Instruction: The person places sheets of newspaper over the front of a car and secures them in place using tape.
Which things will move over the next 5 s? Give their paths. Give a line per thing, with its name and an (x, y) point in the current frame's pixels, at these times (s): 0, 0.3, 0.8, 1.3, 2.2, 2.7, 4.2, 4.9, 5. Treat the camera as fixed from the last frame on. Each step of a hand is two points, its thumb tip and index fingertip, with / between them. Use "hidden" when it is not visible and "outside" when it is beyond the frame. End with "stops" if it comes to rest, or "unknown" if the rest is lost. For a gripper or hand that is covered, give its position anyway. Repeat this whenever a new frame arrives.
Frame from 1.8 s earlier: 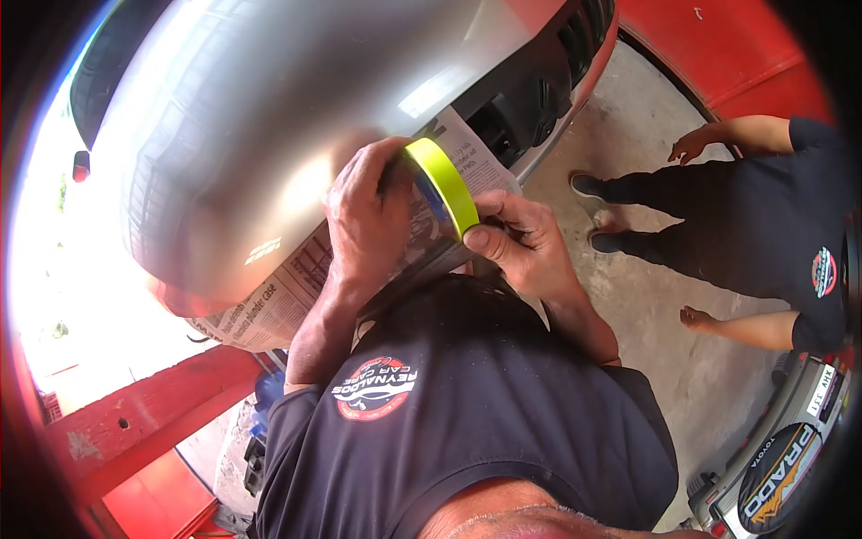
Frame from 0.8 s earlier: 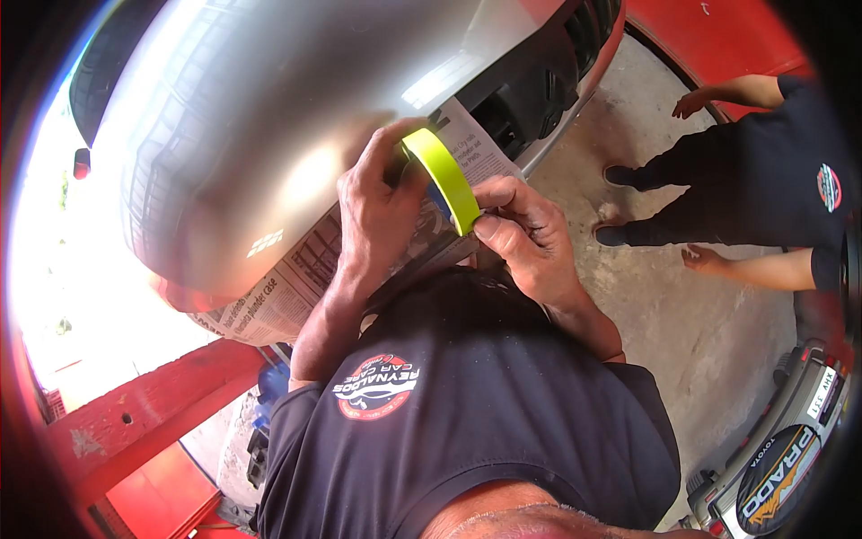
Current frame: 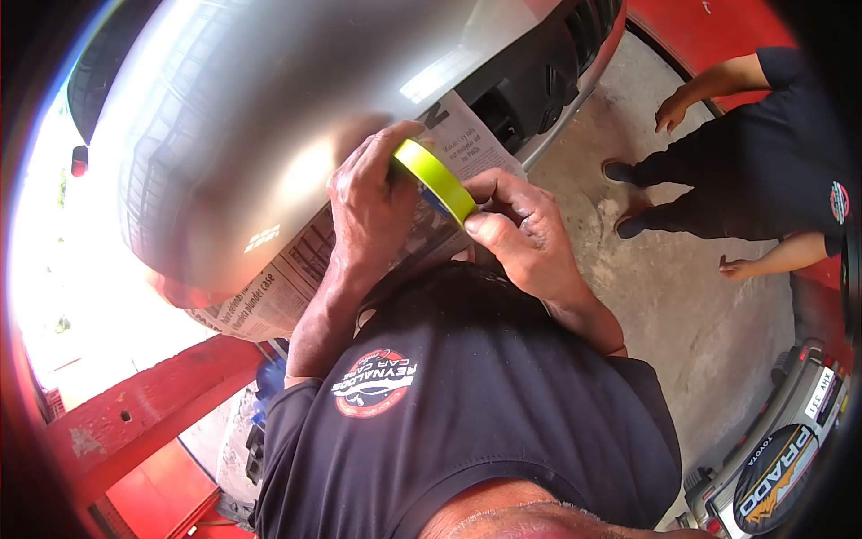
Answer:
roll of yellow-green tape: (434, 183) (411, 178) (433, 171) (429, 175) (429, 174) (423, 183) (443, 175) (417, 177) (416, 174)
left hand: (405, 160)/(415, 124) (410, 151)/(417, 139) (393, 151)/(397, 116) (394, 157)/(397, 121) (401, 158)/(404, 129) (392, 163)/(396, 135) (449, 230)/(449, 197) (439, 235)/(441, 201) (440, 235)/(441, 201)
right hand: (474, 218)/(455, 206) (461, 222)/(440, 208) (478, 201)/(455, 179) (465, 213)/(442, 188) (469, 214)/(445, 199) (468, 221)/(441, 203) (491, 211)/(473, 155) (490, 205)/(450, 173) (491, 202)/(451, 171)

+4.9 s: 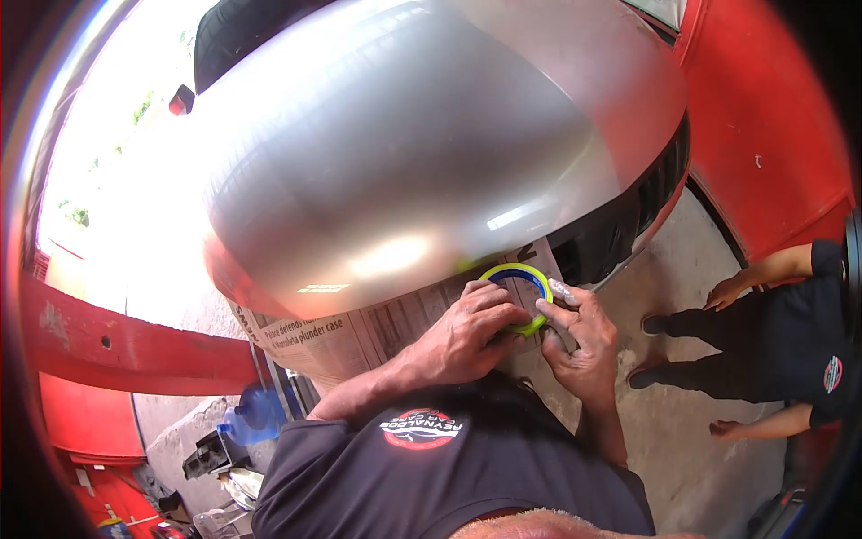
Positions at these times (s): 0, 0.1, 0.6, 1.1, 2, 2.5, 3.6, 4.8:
roll of yellow-green tape: (515, 298) (514, 295) (526, 291) (522, 302) (512, 303) (508, 304) (549, 285) (525, 285)
left hand: (515, 344)/(527, 320) (516, 344)/(527, 320) (529, 336)/(540, 315) (528, 346)/(538, 326) (518, 341)/(527, 323) (524, 347)/(526, 328) (552, 331)/(552, 314) (537, 332)/(548, 304)
right hand: (556, 332)/(540, 303) (556, 330)/(541, 301) (556, 334)/(567, 304) (562, 326)/(564, 308) (549, 331)/(556, 311) (554, 327)/(556, 303) (578, 331)/(596, 306) (566, 317)/(568, 311)

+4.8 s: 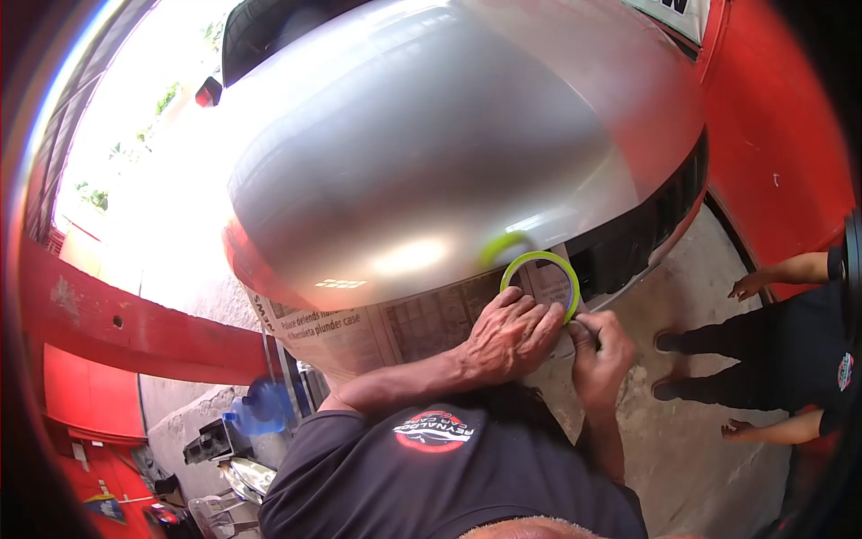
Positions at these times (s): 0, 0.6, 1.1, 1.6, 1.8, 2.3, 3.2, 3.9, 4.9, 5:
roll of yellow-green tape: (540, 288) (484, 310) (501, 300) (495, 302) (496, 301) (497, 300) (488, 293) (478, 300) (478, 308) (477, 309)
newspaper sheet with 'Palace defends' headline: (411, 330) (406, 317) (415, 324) (465, 344) (467, 346) (468, 344) (441, 358) (405, 344) (389, 330) (390, 327)
strip of yellow-green tape: hidden (596, 284) (602, 253) (598, 264) (593, 269) (576, 243) (567, 238) stops
left hand: (549, 336)/(561, 308) (500, 356)/(507, 319) (509, 350)/(522, 311) (507, 320)/(511, 308) (505, 320)/(511, 307) (504, 322)/(512, 307) (492, 324)/(502, 309) (486, 346)/(476, 331) (475, 347)/(475, 333) (477, 346)/(476, 332)
right hand: (578, 322)/(581, 316) (576, 300)/(601, 270) (574, 264)/(606, 245) (603, 267)/(607, 252) (594, 267)/(599, 249) (563, 248)/(586, 240) (552, 295)/(560, 282) (490, 339)/(495, 332) (508, 329)/(503, 316) (508, 347)/(507, 335)

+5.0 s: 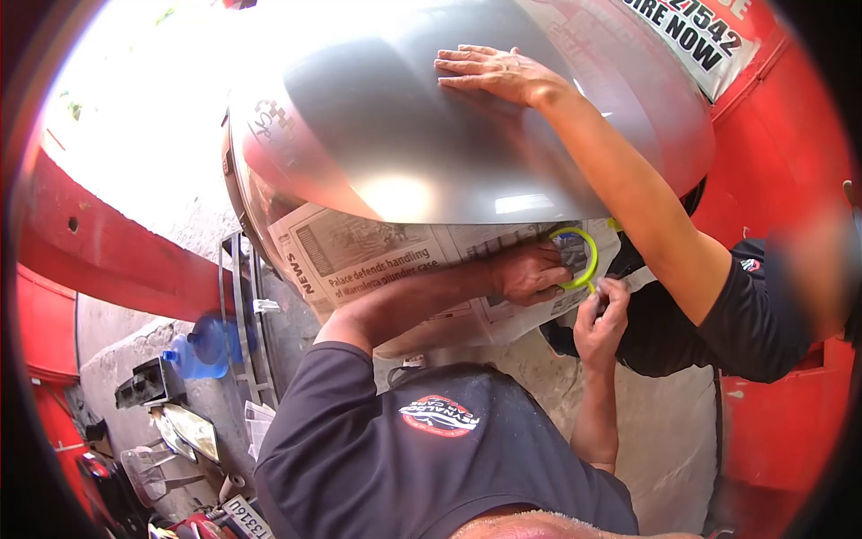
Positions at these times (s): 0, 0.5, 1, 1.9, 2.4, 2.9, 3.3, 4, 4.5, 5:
roll of yellow-green tape: (570, 259) (567, 251) (568, 251) (275, 283) (255, 262) (254, 257) (251, 231) (275, 234) (268, 202) (272, 211)
newspaper sheet with 'Palace defends' headline: (438, 267) (430, 275) (430, 273) (452, 265) (463, 268) (460, 267) (459, 263) (459, 275) (460, 275) (448, 276)
strip of yellow-green tape: (590, 287) (585, 295) (565, 285) (532, 269) (522, 260) (471, 263) (400, 260) (392, 251) (344, 232) (302, 216)
left hand: (558, 293)/(563, 280) (559, 287)/(562, 274) (558, 285)/(553, 275) (300, 262)/(272, 271) (285, 250)/(259, 253) (282, 254)/(260, 248) (289, 239)/(249, 222) (315, 257)/(285, 221) (297, 231)/(273, 192) (297, 242)/(277, 201)
right hand: (592, 296)/(600, 284) (570, 289)/(599, 273) (604, 275)/(603, 279) (517, 279)/(526, 254) (501, 267)/(522, 242) (441, 272)/(471, 246) (387, 297)/(385, 264) (371, 270)/(364, 235) (339, 251)/(328, 222) (324, 236)/(314, 218)

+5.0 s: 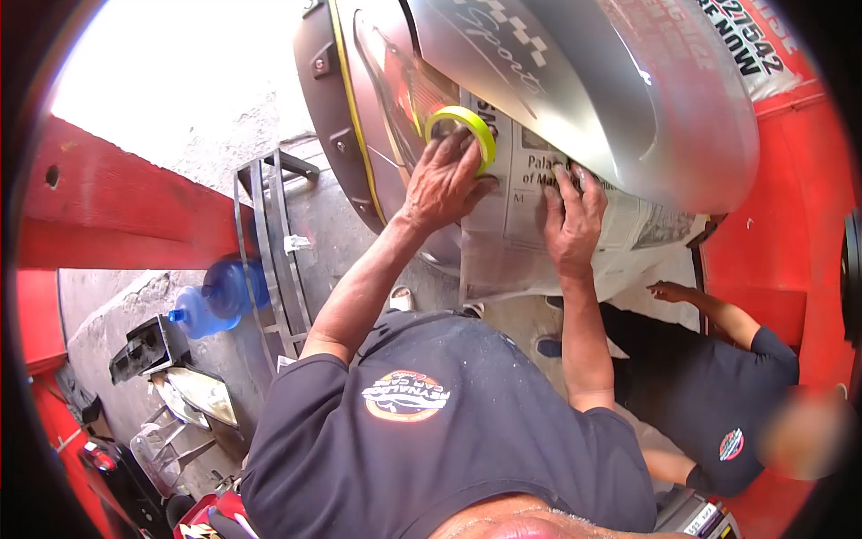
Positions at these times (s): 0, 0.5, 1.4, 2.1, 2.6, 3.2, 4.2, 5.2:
roll of yellow-green tape: (461, 139) (424, 140) (432, 149) (507, 256) (546, 320) (503, 345) (450, 358) (422, 337)
strip of yellow-green tape: (515, 156) (460, 125) stops
left hand: (491, 184)/(484, 130) (488, 180)/(444, 127) (489, 184)/(457, 128) (445, 265)/(445, 246) (529, 337)/(529, 325) (491, 363)/(493, 348) (453, 382)/(449, 369) (437, 362)/(426, 361)
right hand: (552, 189)/(556, 169) (467, 127)/(472, 105) (487, 153)/(490, 135) (486, 280)/(480, 251) (557, 340)/(563, 322) (520, 356)/(523, 347) (475, 358)/(471, 338) (468, 365)/(469, 344)

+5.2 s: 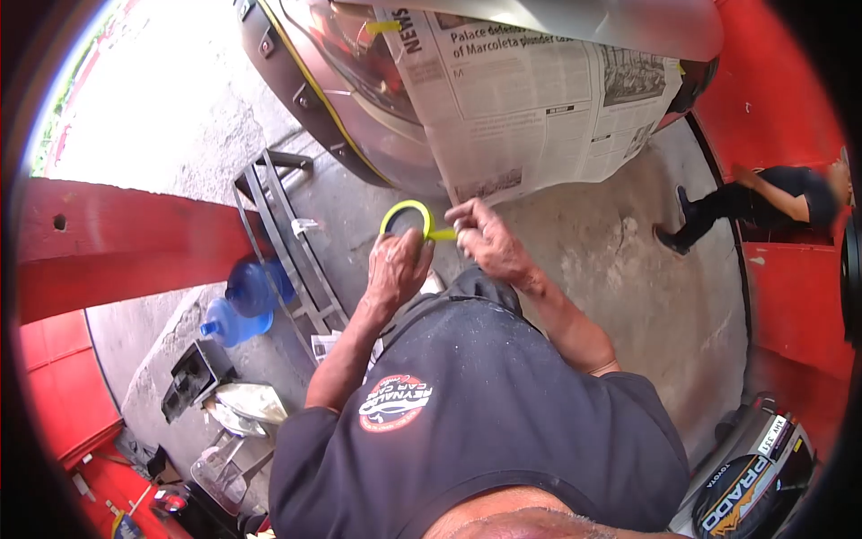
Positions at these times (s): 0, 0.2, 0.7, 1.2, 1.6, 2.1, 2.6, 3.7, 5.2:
roll of yellow-green tape: (407, 224) (411, 218) (398, 210) (394, 192) (393, 193) (388, 193) (396, 196) (460, 297) hidden
strip of yellow-green tape: (442, 234) (454, 228) (444, 160) (433, 95) (403, 97) (412, 94) stops
folded newspaper sheet with colour photos: (325, 346) (325, 346) (325, 346) (325, 346) (325, 346) (325, 346) (325, 346) (325, 346) (384, 317)
left hand: (430, 247)/(418, 249) (438, 243)/(426, 244) (432, 230)/(419, 240) (457, 164)/(425, 118) (452, 165)/(417, 123) (446, 165)/(414, 123) (399, 214)/(375, 176) (388, 366)/(377, 368) (345, 334)/(333, 322)
right hand: (458, 236)/(455, 216) (449, 232)/(458, 201) (468, 164)/(473, 167) (433, 96)/(426, 81) (395, 98)/(404, 84) (416, 91)/(423, 78) (406, 199)/(409, 177) (451, 293)/(447, 294) (410, 332)/(403, 319)

